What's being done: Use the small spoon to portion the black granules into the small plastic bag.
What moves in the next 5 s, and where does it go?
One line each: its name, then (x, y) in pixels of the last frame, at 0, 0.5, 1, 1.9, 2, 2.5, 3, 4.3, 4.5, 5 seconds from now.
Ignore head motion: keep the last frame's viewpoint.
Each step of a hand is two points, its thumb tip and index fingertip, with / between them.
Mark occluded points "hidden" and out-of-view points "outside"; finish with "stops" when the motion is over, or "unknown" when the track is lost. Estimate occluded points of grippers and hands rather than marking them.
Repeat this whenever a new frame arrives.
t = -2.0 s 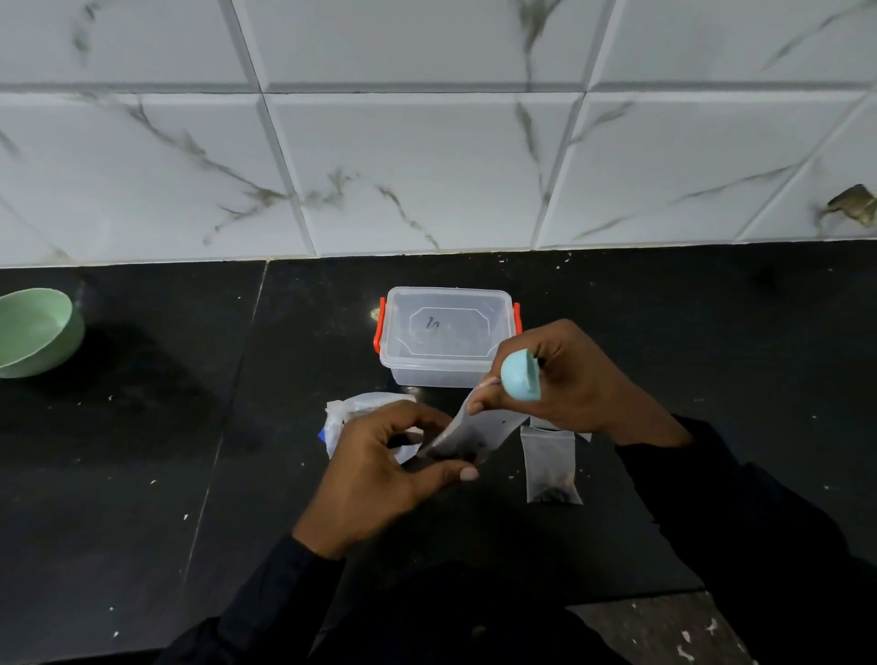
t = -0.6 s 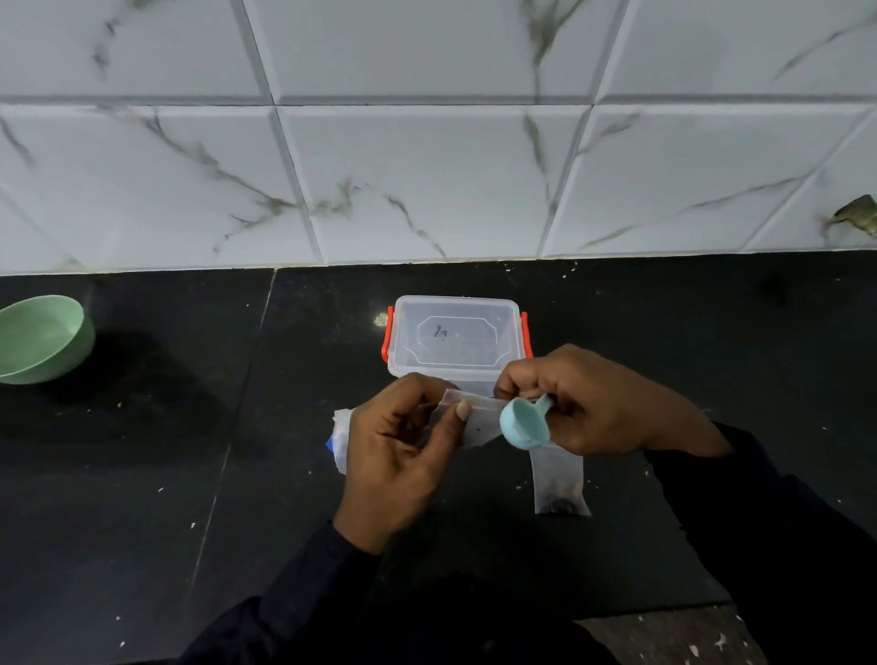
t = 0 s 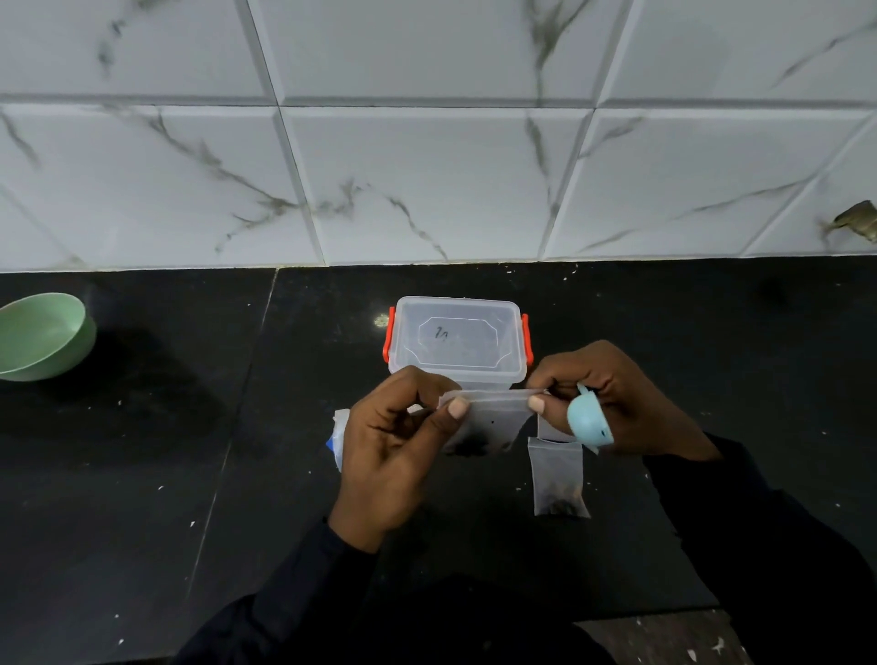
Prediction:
small light blue measuring spoon: (588, 418) (612, 370) (629, 353) (623, 391) (635, 410) (602, 448) (620, 414) (588, 468) (534, 498) (527, 520)
small clear zip bag: (488, 421) (488, 403) (511, 400) (576, 410) (586, 433) (564, 474) (555, 477) stops
small clear zip bag: hidden (576, 429) (576, 429) (576, 429) (576, 429) (576, 429) (592, 404) (532, 446) (482, 508) (470, 511)
left hand: (458, 398)/(455, 413) (459, 368)/(467, 373) (483, 365)/(489, 372) (436, 360)/(441, 365) (423, 372)/(427, 377) (420, 400)/(426, 404) (419, 396)/(425, 401) (463, 455)/(465, 376) (502, 471)/(501, 410) (497, 478)/(500, 413)
right hand: (516, 389)/(521, 401) (521, 392)/(523, 362) (530, 361)/(527, 357) (581, 402)/(574, 411) (594, 431)/(587, 440) (568, 468)/(569, 482) (604, 421)/(610, 450) (522, 427)/(509, 408) (479, 440)/(468, 405) (483, 475)/(477, 462)

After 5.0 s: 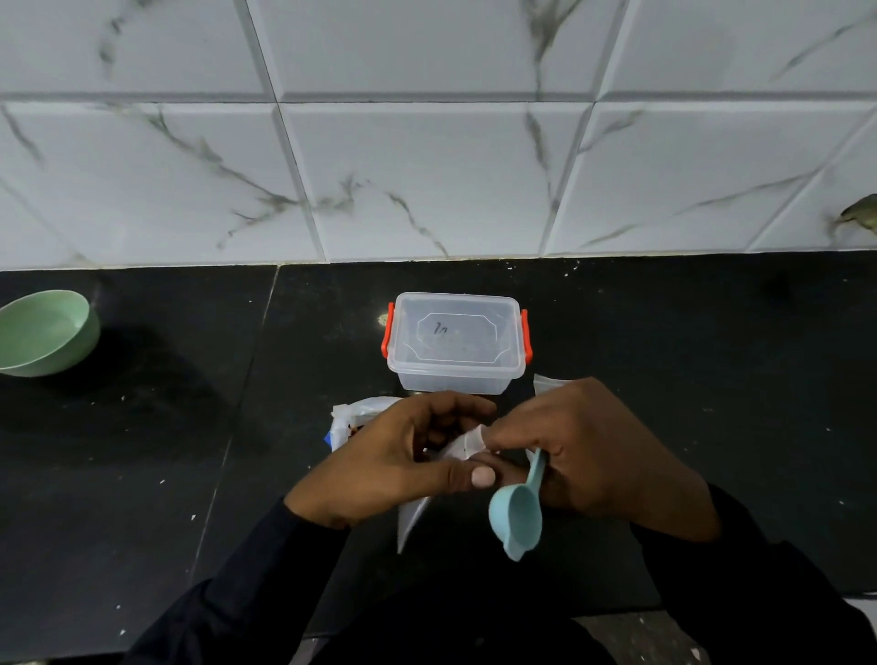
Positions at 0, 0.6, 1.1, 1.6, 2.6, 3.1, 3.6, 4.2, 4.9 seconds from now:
small light blue measuring spoon: (519, 511) (553, 546) (522, 522) (508, 533) (490, 467) (490, 454) (424, 434) (376, 412) (394, 411)
small clear zip bag: (430, 484) (426, 466) (441, 429) (437, 456) (429, 485) (399, 472) (324, 433) (334, 419) (341, 414)
blue cup lined with a plastic bag of black granules: (362, 422) (362, 422) (362, 422) (362, 422) (362, 422) (362, 422) (362, 422) (362, 422) (391, 420)
left hand: (489, 469)/(495, 405) (492, 469)/(499, 414) (471, 464)/(477, 414) (461, 474)/(473, 436) (430, 476)/(449, 461) (408, 486)/(417, 458) (338, 433)/(339, 431) (356, 421)/(348, 425) (356, 401)/(353, 435)
right hand: (476, 466)/(471, 454) (485, 492)/(429, 442) (484, 491)/(451, 468) (466, 493)/(436, 471) (463, 470)/(418, 465) (456, 463)/(423, 454) (436, 419)/(458, 459) (382, 422)/(381, 418) (400, 412)/(407, 412)

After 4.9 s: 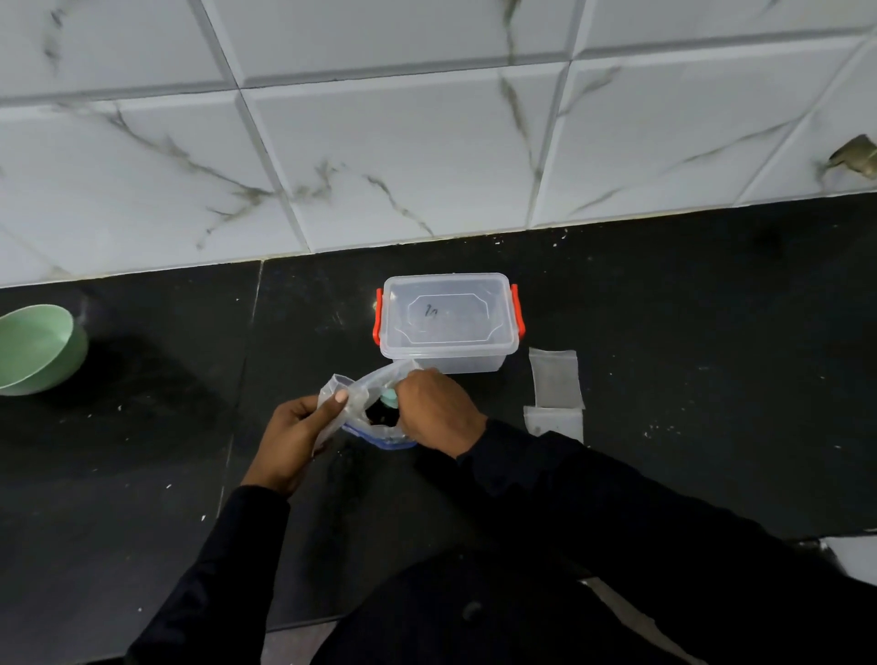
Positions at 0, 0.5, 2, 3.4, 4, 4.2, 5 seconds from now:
small light blue measuring spoon: (391, 398) (403, 399) (409, 416) (454, 392) (431, 395) (431, 399) (416, 404)
small clear zip bag: (333, 407) (348, 408) (354, 416) (356, 400) (362, 445) (372, 440) (363, 415)
blue cup lined with a plastic bag of black granules: (382, 409) (398, 412) (409, 409) (431, 407) (425, 404) stops
left hand: (349, 392)/(350, 425) (357, 400)/(360, 432) (353, 406)/(372, 405) (365, 416)/(363, 395) (377, 439)/(384, 445) (374, 427)/(389, 421) (366, 403)/(384, 398)
right hand: (397, 398)/(403, 398) (407, 402)/(412, 408) (416, 418)/(416, 426) (483, 394)/(479, 397) (450, 401)/(456, 414) (448, 413)/(453, 423) (433, 405)/(432, 413)

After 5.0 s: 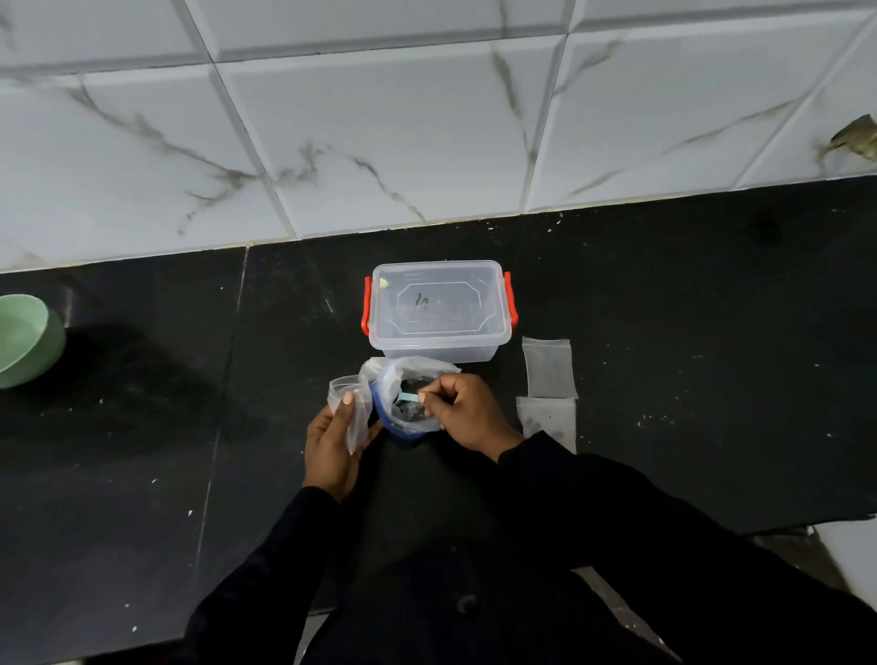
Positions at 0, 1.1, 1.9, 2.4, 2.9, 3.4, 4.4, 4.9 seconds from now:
small light blue measuring spoon: (406, 396) (422, 336) (404, 355) (401, 357) (402, 362) (444, 344) (403, 396) (400, 403)
small clear zip bag: (351, 409) (389, 386) (388, 389) (384, 390) (381, 393) (339, 391) (348, 397) (346, 402)
blue cup lined with a plastic bag of black granules: (410, 398) (416, 417) (416, 417) (416, 417) (416, 417) (416, 417) (401, 403) (399, 405)
left hand: (354, 396)/(373, 391) (407, 394)/(402, 370) (411, 374)/(417, 349) (406, 381)/(407, 344) (408, 378)/(413, 344) (357, 399)/(363, 375) (362, 386)/(373, 383) (360, 388)/(371, 387)
right hand: (423, 397)/(422, 406) (469, 343)/(460, 350) (457, 361)/(449, 348) (457, 364)/(452, 352) (451, 376)/(441, 328) (487, 362)/(479, 354) (406, 417)/(412, 423) (407, 419)/(411, 424)

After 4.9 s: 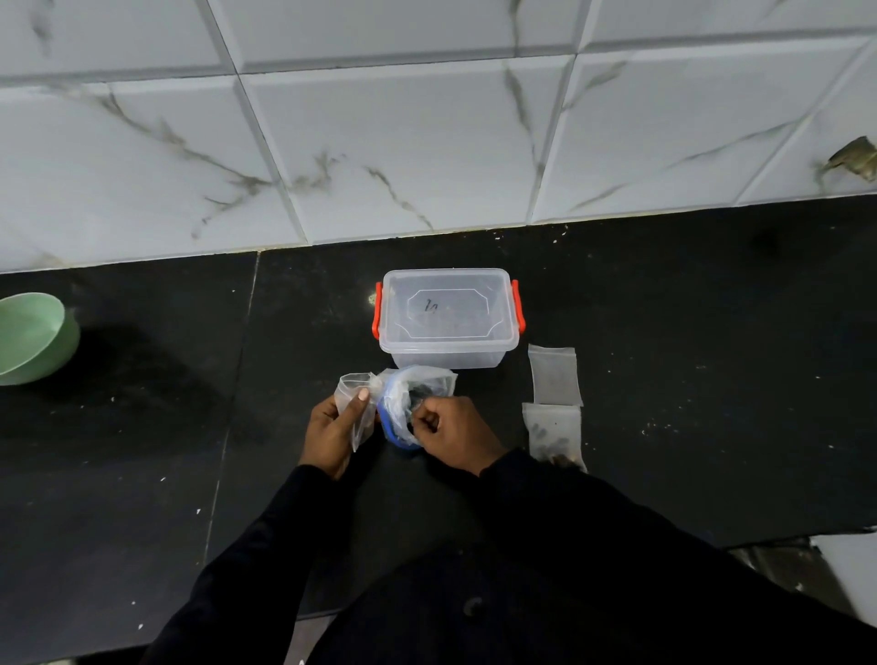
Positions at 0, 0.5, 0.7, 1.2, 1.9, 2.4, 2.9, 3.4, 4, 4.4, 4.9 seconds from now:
small light blue measuring spoon: (408, 405) (404, 412) (397, 410) (419, 380) (391, 364) (391, 366) (418, 362) (364, 401) (377, 387) (378, 393) (379, 401)
small clear zip bag: (356, 403) (340, 402) (341, 404) (276, 406) (372, 399) (372, 400) (294, 404) (277, 407) (307, 407) (329, 403) (287, 406)
blue cup lined with a plastic bag of black granules: (410, 406) (399, 408) (395, 408) (320, 388) (320, 388) (320, 388) (320, 388) (320, 388) (362, 398) (373, 399) (328, 393)
left hand: (370, 389)/(381, 389) (356, 390)/(365, 391) (356, 390)/(366, 393) (288, 401)/(295, 397) (392, 385)/(400, 375) (390, 386)/(399, 362) (314, 403)/(323, 386) (287, 395)/(301, 401) (323, 391)/(333, 394) (333, 386)/(353, 385) (297, 398)/(316, 394)
right hand: (415, 422)/(419, 427) (422, 413)/(422, 419) (407, 413)/(405, 418) (447, 388)/(444, 392) (439, 374)/(433, 372) (443, 375)/(436, 368) (456, 374)/(455, 380) (383, 407)/(385, 413) (385, 407)/(387, 411) (388, 414)/(390, 418) (403, 406)/(404, 412)

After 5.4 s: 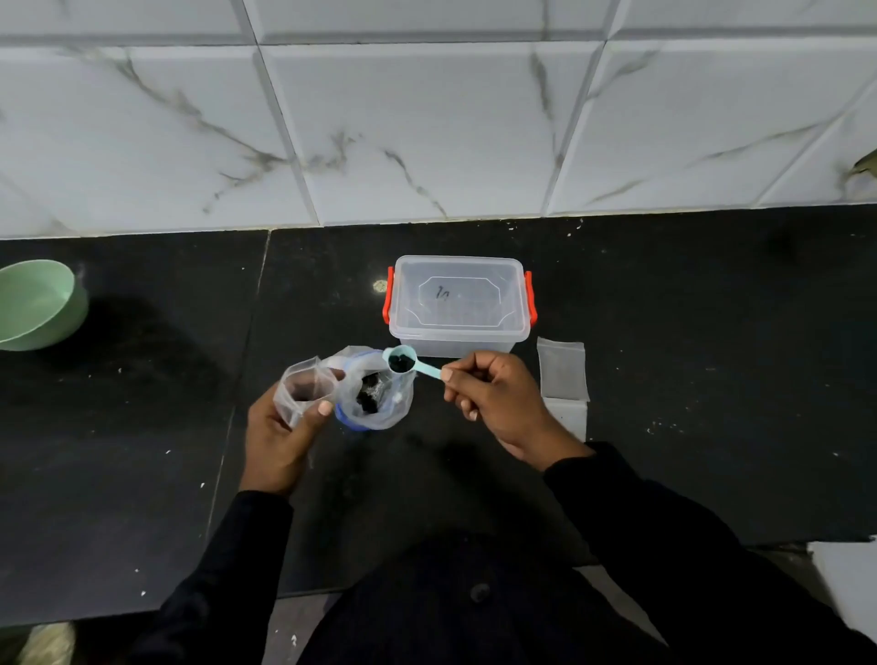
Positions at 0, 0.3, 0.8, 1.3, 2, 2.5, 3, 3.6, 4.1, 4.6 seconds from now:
small light blue measuring spoon: (410, 363) (388, 350) (391, 366) (407, 358) (488, 364) (512, 404) (556, 428) (550, 430) (560, 403) hidden
small clear zip bag: (306, 396) (376, 402) (381, 389) (388, 393) (406, 395) (422, 396) (427, 404) (453, 442) (450, 415) hidden
left hand: (329, 393)/(336, 381) (400, 393)/(407, 374) (401, 372)/(405, 343) (404, 377)/(413, 355) (377, 343)/(434, 333) (389, 355)/(436, 370) (400, 379)/(410, 391) (438, 415)/(440, 430) (427, 385)/(425, 400) unknown
right hand: (442, 374)/(439, 379) (441, 359)/(438, 367) (450, 370)/(436, 355) (466, 367)/(452, 356) (490, 400)/(478, 403) (462, 431)/(458, 449) (487, 436)/(486, 435) (480, 431)/(473, 419) (480, 398)/(478, 400) unknown

